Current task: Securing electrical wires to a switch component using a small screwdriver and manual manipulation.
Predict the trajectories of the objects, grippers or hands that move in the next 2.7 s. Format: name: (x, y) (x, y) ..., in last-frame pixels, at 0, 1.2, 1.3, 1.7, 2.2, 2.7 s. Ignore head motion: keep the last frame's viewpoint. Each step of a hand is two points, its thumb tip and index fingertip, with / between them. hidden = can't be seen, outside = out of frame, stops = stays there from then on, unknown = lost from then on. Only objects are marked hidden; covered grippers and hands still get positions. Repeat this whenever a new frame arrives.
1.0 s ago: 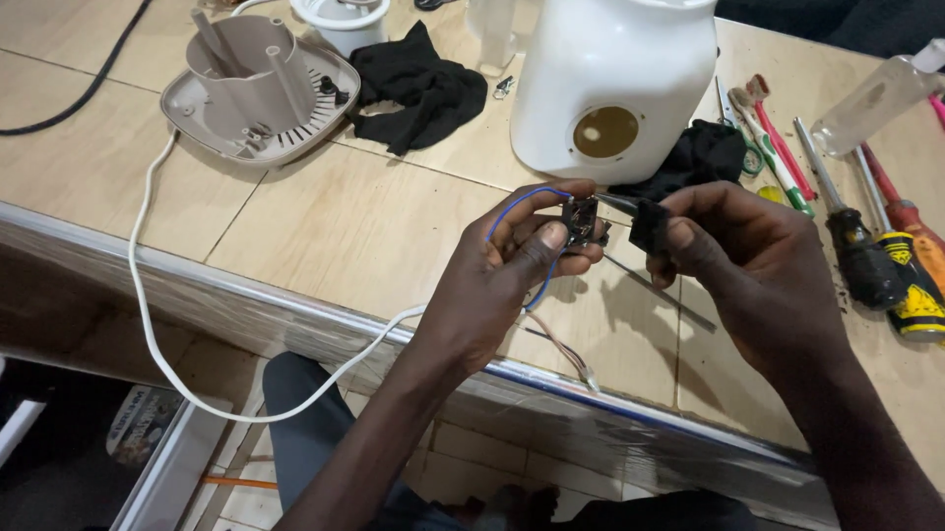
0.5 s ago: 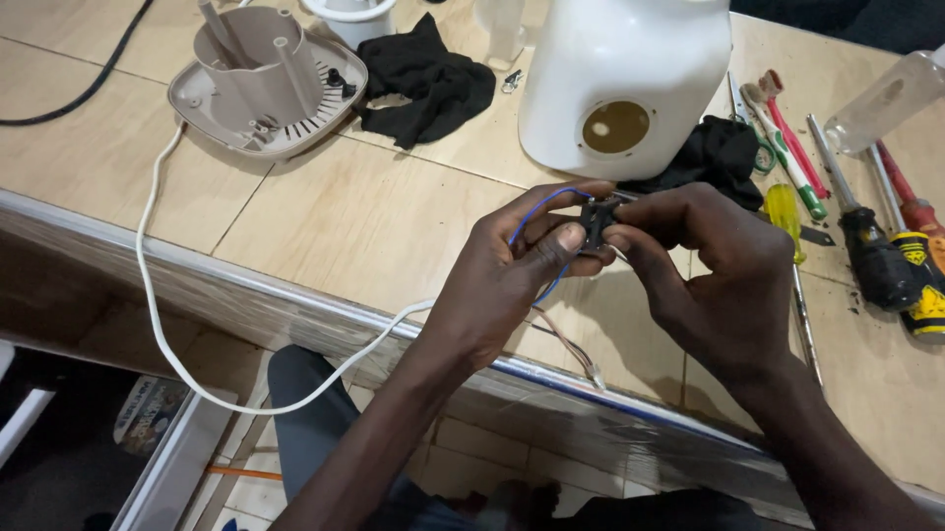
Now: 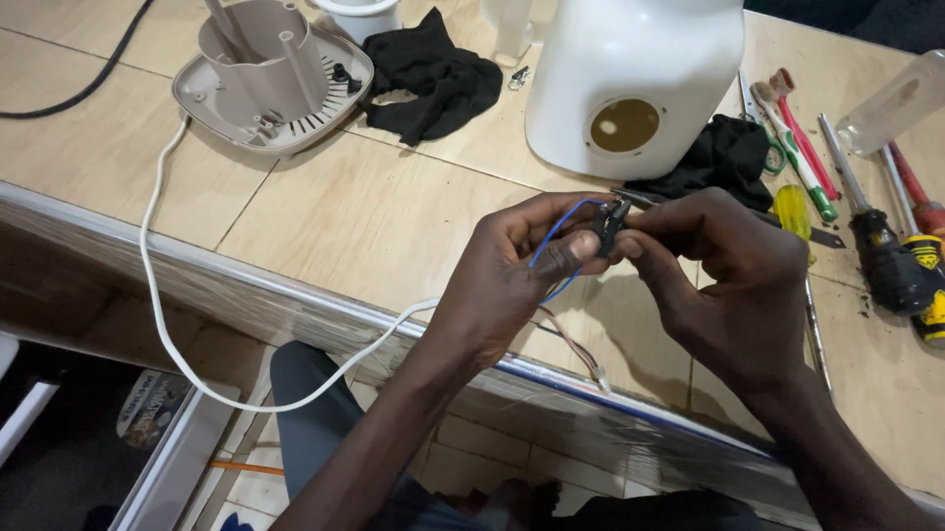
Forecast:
small black plastic switch cover: (616, 229) (616, 234) (618, 236) (621, 234) (676, 213) (624, 234)
right hand: (622, 232)/(637, 236) (624, 240)/(639, 245) (623, 245)/(637, 247) (631, 248)/(646, 249) (680, 224)/(708, 207) (628, 250)/(648, 244)

